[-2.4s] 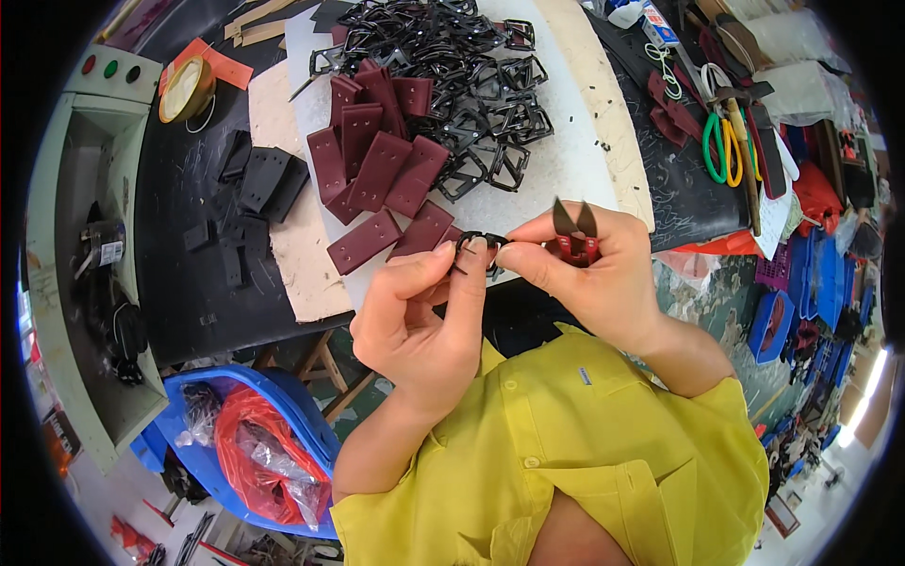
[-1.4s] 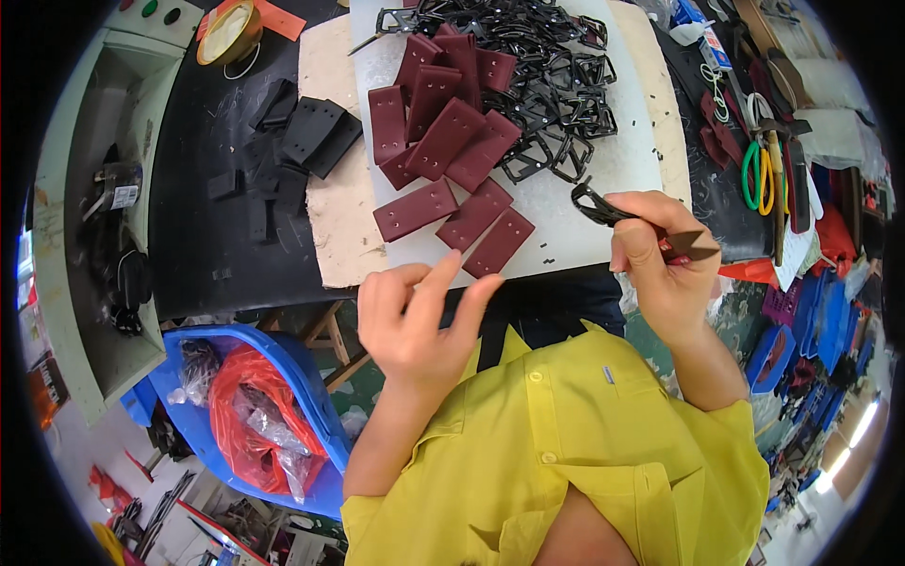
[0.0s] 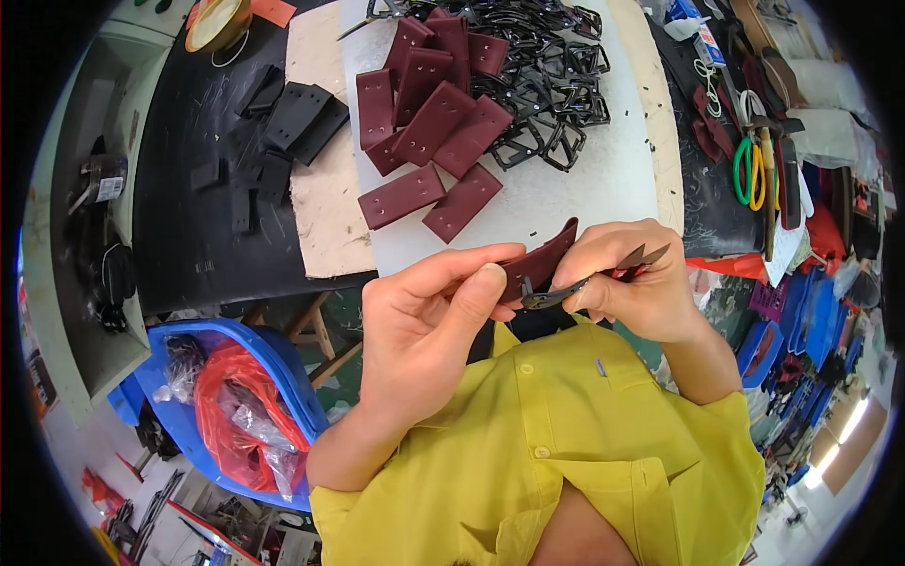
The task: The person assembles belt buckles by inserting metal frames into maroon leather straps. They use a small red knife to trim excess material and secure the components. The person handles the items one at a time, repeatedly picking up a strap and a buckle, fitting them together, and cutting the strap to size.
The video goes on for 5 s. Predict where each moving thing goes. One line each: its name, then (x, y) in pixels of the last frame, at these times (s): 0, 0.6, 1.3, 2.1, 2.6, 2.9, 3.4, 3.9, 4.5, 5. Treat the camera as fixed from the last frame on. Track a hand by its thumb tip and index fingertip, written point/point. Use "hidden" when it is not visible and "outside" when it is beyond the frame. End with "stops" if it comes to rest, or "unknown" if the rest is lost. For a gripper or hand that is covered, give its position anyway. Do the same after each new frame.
red-handled thread snips: (631, 265) (620, 270) (614, 263) (616, 303) (618, 269) (653, 247) (598, 306) (596, 287) (607, 260) (596, 234)
maroon leather strap: (534, 265) (543, 271) (553, 265) (552, 274) (560, 271) (556, 251) (532, 264) (534, 262) (534, 275) (538, 254)
black metal buckle frame: (552, 294) (550, 296) (550, 292) (552, 304) (556, 301) (556, 277) (539, 287) (544, 277) (533, 287) (535, 265)
left hand: (495, 276)/(514, 250) (509, 280)/(527, 261) (515, 272)/(527, 254) (520, 302)/(528, 261) (531, 317)/(538, 273) (546, 311)/(512, 225) (501, 262)/(520, 249) (522, 289)/(518, 259) (524, 294)/(520, 249) (527, 289)/(497, 211)
right hand: (565, 298)/(561, 283) (561, 299)/(559, 286) (560, 298)/(559, 285) (575, 311)/(570, 293) (570, 308)/(573, 294) (572, 290)/(577, 262) (581, 280)/(568, 267) (572, 278)/(569, 255) (541, 301)/(559, 281) (552, 270)/(557, 269)

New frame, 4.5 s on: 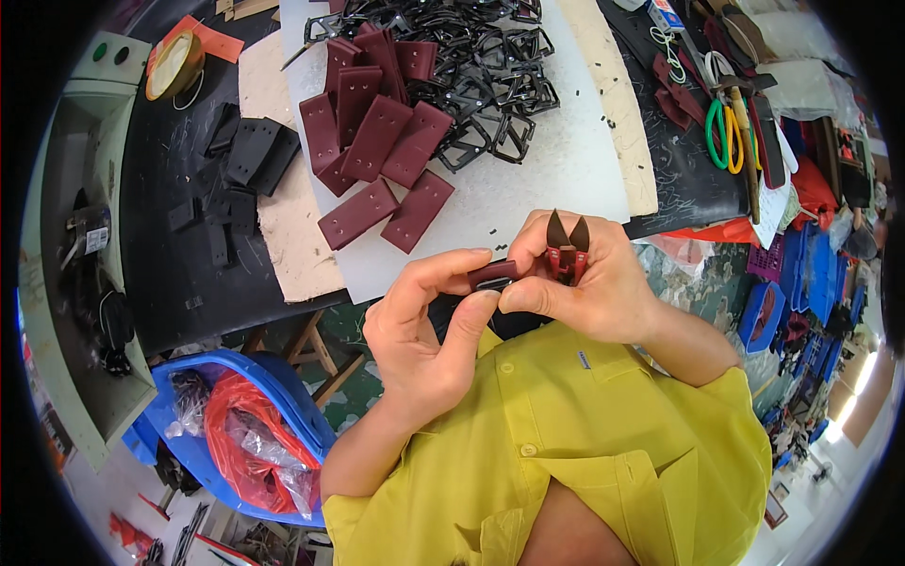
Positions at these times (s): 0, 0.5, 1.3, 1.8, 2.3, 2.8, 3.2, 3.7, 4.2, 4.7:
red-handled thread snips: (567, 249) (550, 224) (556, 198) (589, 227) (571, 252) (545, 256) (550, 252) (543, 270) (581, 203) (552, 248)
maroon leather strap: (491, 275) (490, 253) (488, 230) (479, 286) (496, 289) (475, 289) (485, 265) (471, 259) (469, 213) (476, 248)
black metal buckle frame: (493, 286) (491, 264) (492, 228) hidden hidden hidden hidden hidden hidden (473, 235)
left hand: (486, 294)/(475, 250) (488, 289)/(447, 216) (439, 247)/(438, 199) (464, 281)/(460, 247) (492, 277)/(487, 255) (473, 272)/(469, 259) (470, 271)/(470, 251) (463, 252)/(457, 222) (463, 223)/(438, 205) (456, 265)/(448, 239)
right hand: (502, 299)/(522, 276) (506, 268)/(515, 265) (513, 236)/(530, 254) (522, 251)/(505, 224) (506, 246)/(518, 249) (538, 274)/(519, 245) (545, 271)/(531, 241) (529, 290)/(512, 269) (518, 244)/(512, 217) (516, 250)/(510, 211)

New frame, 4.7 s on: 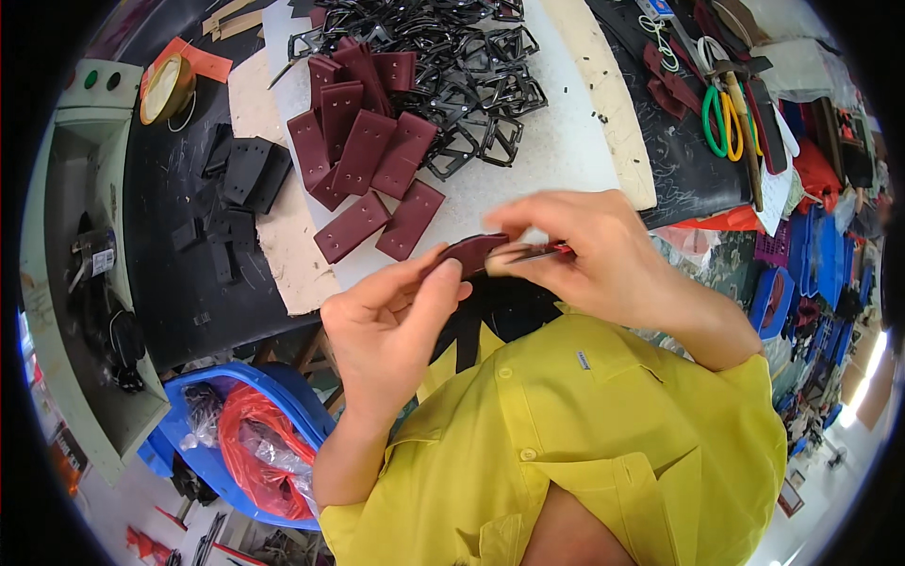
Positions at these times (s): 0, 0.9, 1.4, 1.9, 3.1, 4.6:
red-handled thread snips: (544, 252) (542, 237) (529, 252) (570, 246) (702, 96) (568, 214)
maroon leather strap: (470, 255) (473, 250) (481, 218) (503, 242) (662, 54) hidden
black metal buckle frame: (467, 242) (459, 249) (474, 242) (491, 234) hidden hidden
black metal buckle frame: (501, 140) (501, 140) (501, 140) (501, 140) (506, 131) (476, 223)
left hand: (451, 273)/(442, 247) (454, 276)/(442, 247) (435, 251)/(455, 217) (446, 258)/(444, 231) (495, 152)/(504, 131) (471, 220)/(451, 201)
right hand: (509, 256)/(500, 217) (549, 250)/(539, 226) (535, 255)/(521, 237) (540, 281)/(527, 245) (663, 73)/(665, 64) (516, 236)/(523, 216)

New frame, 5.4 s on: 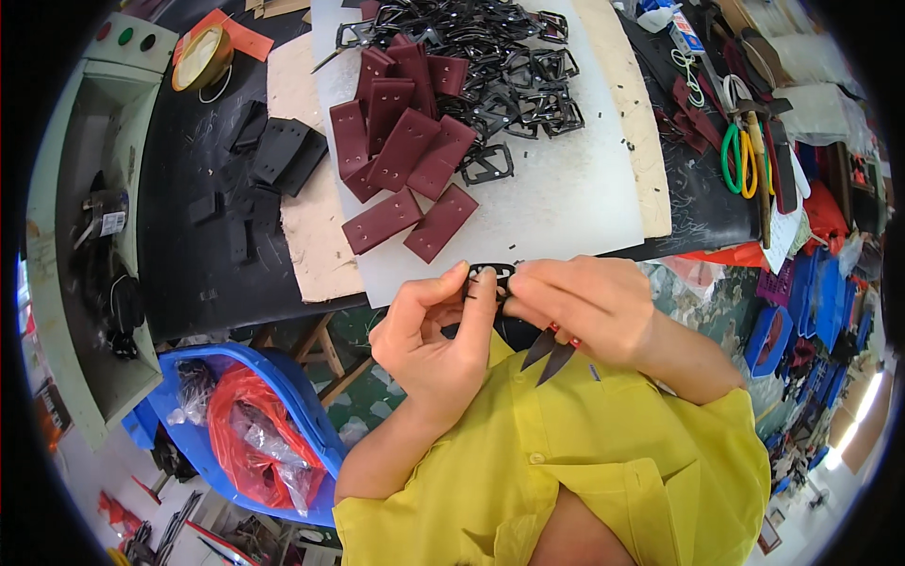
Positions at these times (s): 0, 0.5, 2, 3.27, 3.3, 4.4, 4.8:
red-handled thread snips: (557, 345) (584, 297) (595, 247) (549, 327) (549, 326) (573, 254) (583, 220)
maroon leather strap: (441, 222) (441, 222) (530, 257) (523, 274) (522, 274) (509, 252) (526, 242)
black metal buckle frame: (491, 282) (522, 286) (533, 280) (527, 291) (527, 291) (510, 264) (528, 246)
left hand: (487, 283)/(470, 272) (432, 258)/(418, 241) (507, 297)/(504, 268) (502, 295)/(504, 275) (504, 295)/(505, 275) (504, 296)/(474, 233) (493, 281)/(477, 235)
right hand: (539, 307)/(526, 281) (561, 283)/(543, 269) (545, 276)/(539, 264) (551, 293)/(551, 275) (550, 294)/(550, 275) (524, 306)/(534, 270) (539, 267)/(544, 261)

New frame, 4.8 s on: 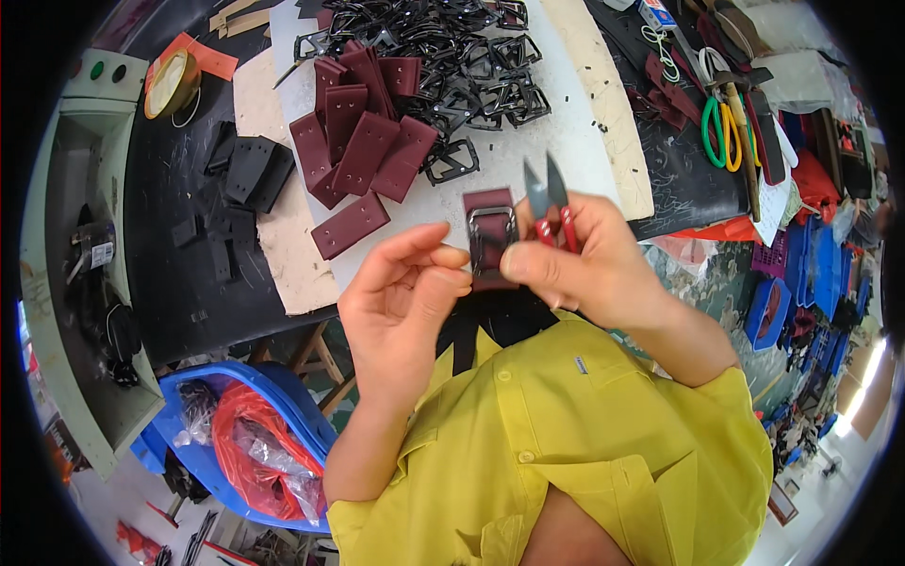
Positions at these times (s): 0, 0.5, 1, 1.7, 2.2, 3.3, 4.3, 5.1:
red-handled thread snips: (552, 209) (548, 222) (539, 336) (552, 242) (538, 264) hidden (549, 240) (553, 242)
maroon leather strap: (491, 238) (488, 240) (485, 288) (490, 294) (463, 300) (486, 258) (454, 246) (451, 228)
left hand: (464, 280)/(444, 235) (475, 273)/(474, 260) (453, 282)/(459, 251) (481, 281)/(477, 272) (456, 284)/(454, 276) (461, 264)/(455, 251) (432, 266)/(428, 237) (429, 254)/(422, 218)
right hand: (508, 263)/(515, 256) (498, 266)/(515, 259) (532, 294)/(509, 285) (502, 263)/(502, 240) (537, 285)/(516, 254) (512, 299)/(507, 276) (540, 262)/(520, 206) (536, 262)/(528, 225)

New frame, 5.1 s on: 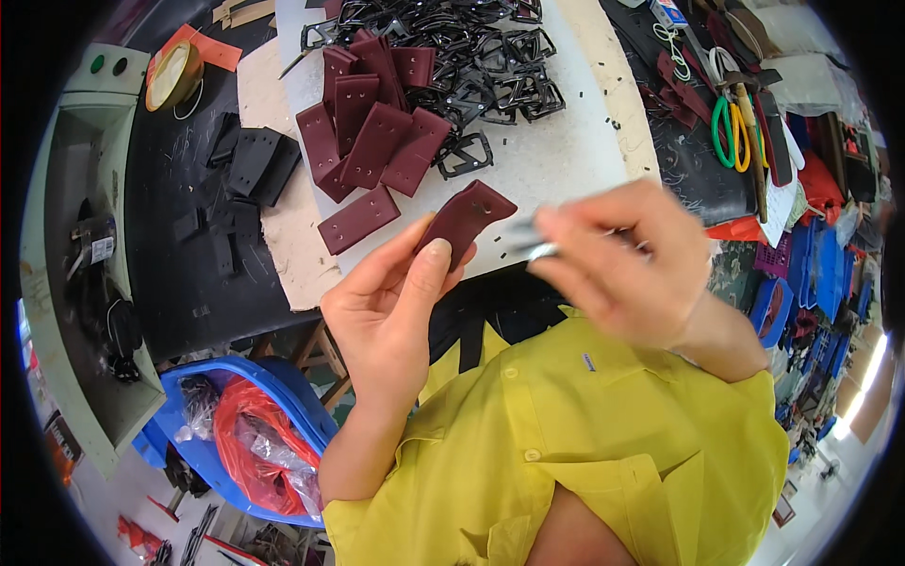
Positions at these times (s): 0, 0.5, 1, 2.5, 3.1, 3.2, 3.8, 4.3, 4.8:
red-handled thread snips: (568, 241) (532, 260) (620, 194) (614, 204) (580, 231) (604, 210) (578, 207) (575, 289) (603, 255)
maroon leather strap: (462, 224) (507, 238) (512, 257) (645, 55) stops
black metal buckle frame: hidden (501, 230) (526, 255) hidden hidden hidden hidden hidden hidden
black metal buckle frame: hidden hidden hidden (514, 157) (500, 217) (497, 223) (495, 230) (492, 242) (513, 211)
left hand: (441, 250)/(433, 213) (472, 275)/(459, 241) (454, 265)/(458, 230) (514, 151)/(502, 132) (514, 220)/(509, 186) (505, 215)/(496, 186) (493, 229)/(473, 214) (484, 239)/(463, 230) (343, 235)/(313, 227)
right hand: (550, 260)/(544, 222) (530, 280)/(538, 248) (555, 224)/(529, 225) (550, 169)/(558, 145) (549, 203)/(547, 173) (546, 207)/(545, 173) (525, 234)/(538, 213) (531, 264)/(526, 232) (537, 234)/(521, 209)

